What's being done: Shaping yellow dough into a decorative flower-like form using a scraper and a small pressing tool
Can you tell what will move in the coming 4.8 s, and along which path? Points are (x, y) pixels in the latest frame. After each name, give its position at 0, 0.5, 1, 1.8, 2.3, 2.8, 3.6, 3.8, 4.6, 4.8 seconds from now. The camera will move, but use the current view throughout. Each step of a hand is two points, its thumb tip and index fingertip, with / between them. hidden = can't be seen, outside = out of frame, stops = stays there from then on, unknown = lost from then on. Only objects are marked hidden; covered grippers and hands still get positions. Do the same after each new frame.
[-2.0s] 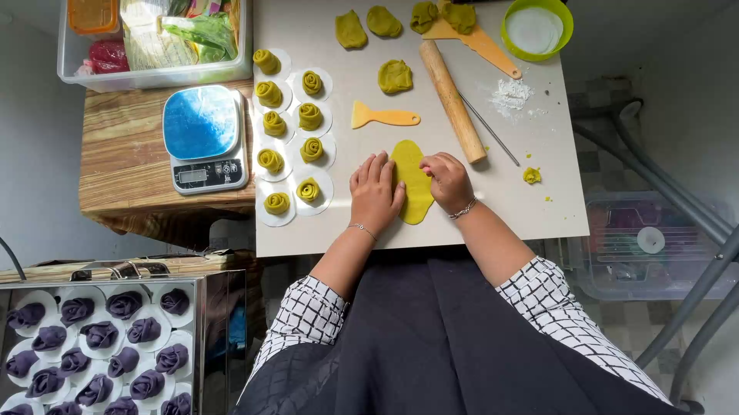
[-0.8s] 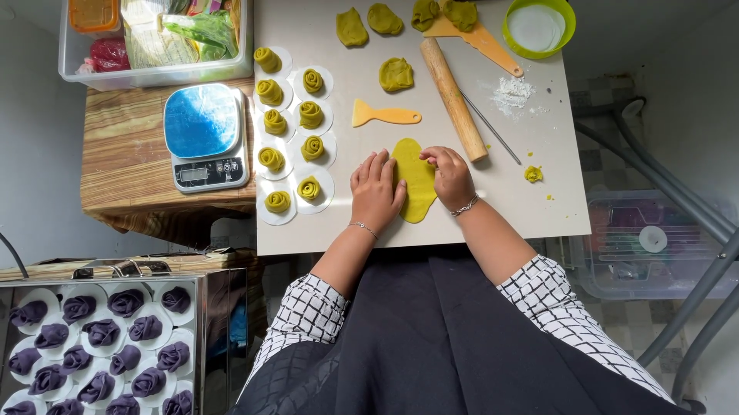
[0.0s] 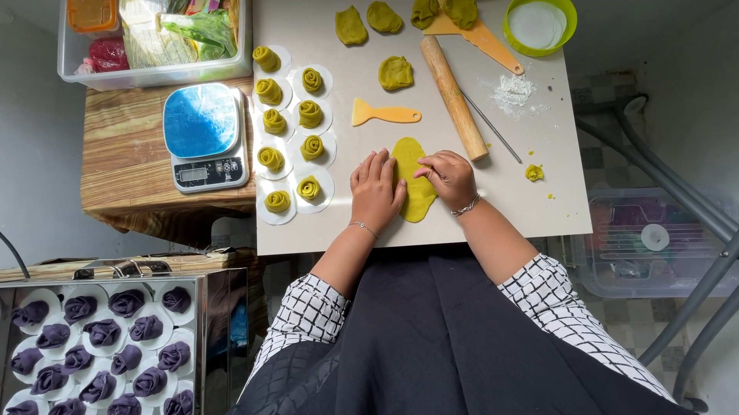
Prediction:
left hand: (403, 182)/(394, 160) (403, 181)/(394, 161) (402, 182)/(393, 161) (403, 181)/(394, 161) (402, 182)/(393, 161) (403, 182)/(394, 161) (387, 185)/(376, 164) stops
right hand: (414, 171)/(418, 161) (432, 158)/(420, 154) (429, 158)/(422, 150) (414, 168)/(418, 165) (422, 160)/(420, 158) (413, 170)/(422, 162) (420, 164)/(420, 160) (410, 170)/(422, 162) (418, 162)/(415, 160) (422, 162)/(422, 163)

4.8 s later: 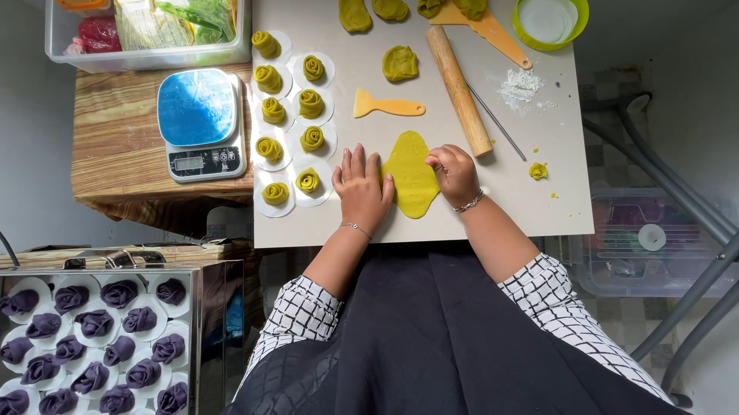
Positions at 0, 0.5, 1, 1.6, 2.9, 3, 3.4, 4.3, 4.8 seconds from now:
left hand: (388, 178)/(378, 157) (388, 178)/(378, 157) (388, 178)/(378, 157) (388, 179)/(378, 157) (388, 179)/(378, 158) (388, 179)/(378, 158) (388, 178)/(377, 158) (387, 179)/(377, 158) (409, 195)/(416, 169)
right hand: (426, 158)/(426, 159) (426, 154)/(425, 152) (423, 159)/(427, 156) (434, 152)/(424, 152) (419, 161)/(420, 159) (418, 160)/(420, 157) (420, 174)/(419, 161) (432, 166)/(425, 157) (466, 153)/(463, 140)

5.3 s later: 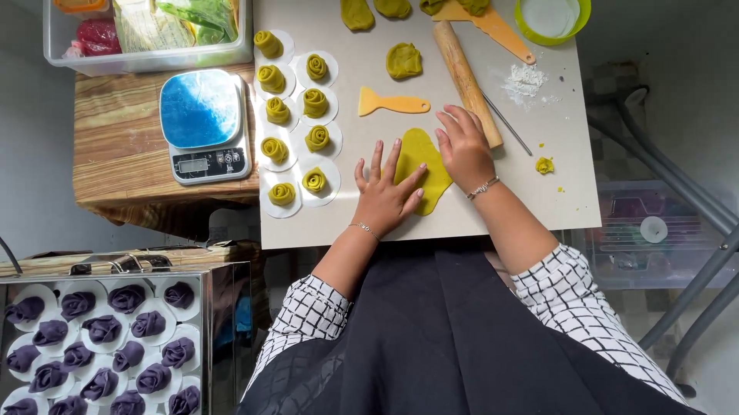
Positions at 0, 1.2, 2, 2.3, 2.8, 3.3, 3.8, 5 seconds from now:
small orange plastic scraper: (391, 103) (454, 157) (447, 159) (445, 161) (477, 161) (478, 156) (430, 136) (423, 138)
left hand: (421, 193)/(426, 168) (419, 191)/(421, 169) (418, 193)/(423, 172) (420, 194)/(424, 172) (420, 197)/(422, 170) (397, 211)/(393, 181) (397, 209)/(387, 179) (396, 208)/(386, 178)
right hand: (438, 131)/(438, 114) (460, 144)/(466, 142) (445, 157)/(447, 154) (447, 157)/(448, 160) (474, 154)/(480, 159) (479, 153)/(479, 142) (431, 135)/(444, 111) (424, 142)/(429, 122)

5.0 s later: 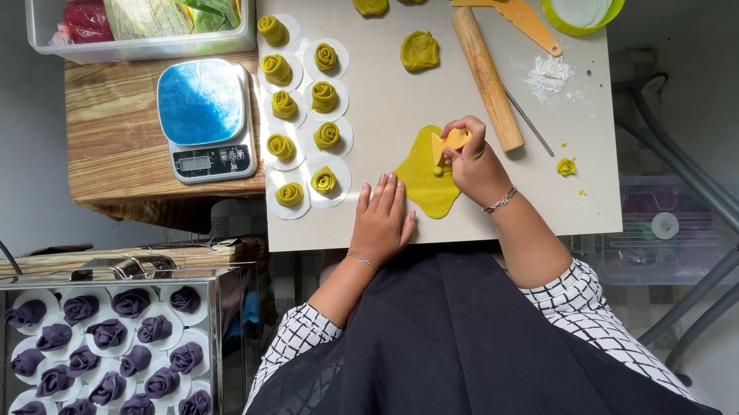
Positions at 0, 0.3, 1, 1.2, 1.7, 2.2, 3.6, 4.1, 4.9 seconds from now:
small orange plastic scraper: (448, 145) (442, 143) (447, 100) (475, 113) (428, 161) (426, 165) (488, 178) (465, 192) (459, 190)
left hand: (413, 214)/(403, 183) (413, 213)/(404, 183) (410, 220)/(405, 196) (413, 220)/(409, 199) (412, 222)/(411, 199) (411, 223)/(410, 200) (410, 217)/(405, 189) stops
right hand: (448, 148)/(455, 128) (441, 145)/(442, 126) (447, 103)/(454, 86) (476, 111)/(484, 95) (435, 154)/(438, 153) (433, 157)/(433, 154) (498, 171)/(496, 164) (473, 184)/(468, 176) (461, 184)/(457, 178)

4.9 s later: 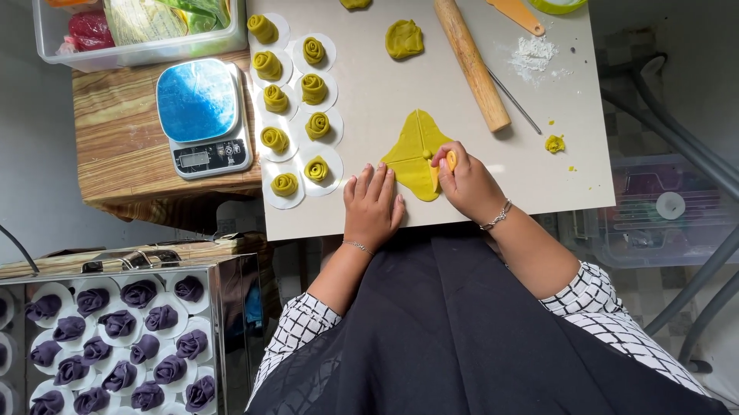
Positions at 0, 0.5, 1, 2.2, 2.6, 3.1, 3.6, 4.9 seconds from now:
small orange plastic scraper: (442, 168) (451, 204) (511, 183) (490, 175) (489, 181) (492, 175) (481, 180) (508, 172)
left hand: (399, 200)/(394, 171) (399, 200)/(394, 173) (400, 199)/(385, 169) (420, 196)/(416, 171) (420, 196)/(416, 171) (419, 197)/(416, 172) (420, 198)/(417, 174) (434, 182)/(437, 176)
right hand: (444, 162)/(440, 157) (452, 198)/(448, 194) (531, 176)/(527, 174) (507, 180)/(510, 172) (505, 184)/(506, 177) (509, 176)/(509, 170) (492, 176)/(491, 172) (529, 170)/(531, 165)

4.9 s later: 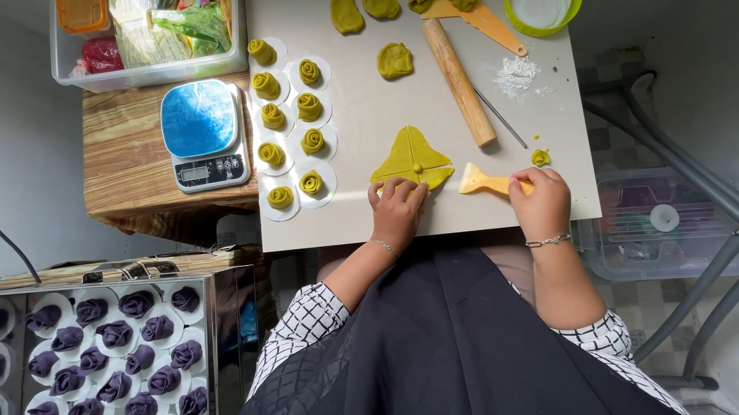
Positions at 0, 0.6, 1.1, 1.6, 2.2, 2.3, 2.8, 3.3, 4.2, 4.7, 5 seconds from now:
small orange plastic scraper: (494, 183) (508, 189) stops
left hand: (422, 193)/(425, 187) (411, 185)/(413, 181) (403, 170)/(406, 166) (402, 160)/(406, 158) (421, 174)/(417, 148) (420, 174)/(418, 144) (417, 172)/(419, 147) (416, 173)/(417, 148) (412, 170)/(411, 148) (413, 169)/(416, 140) (412, 168)/(416, 151)
right hand: (514, 181)/(516, 177) (443, 174)/(442, 170) (430, 159)/(431, 158) (435, 153)/(434, 155) (434, 158)/(435, 153) (434, 158)/(436, 154) (434, 159)/(435, 155) (442, 163)/(445, 157) (419, 180)/(425, 149) (419, 175)/(422, 153) (419, 173)/(420, 157)

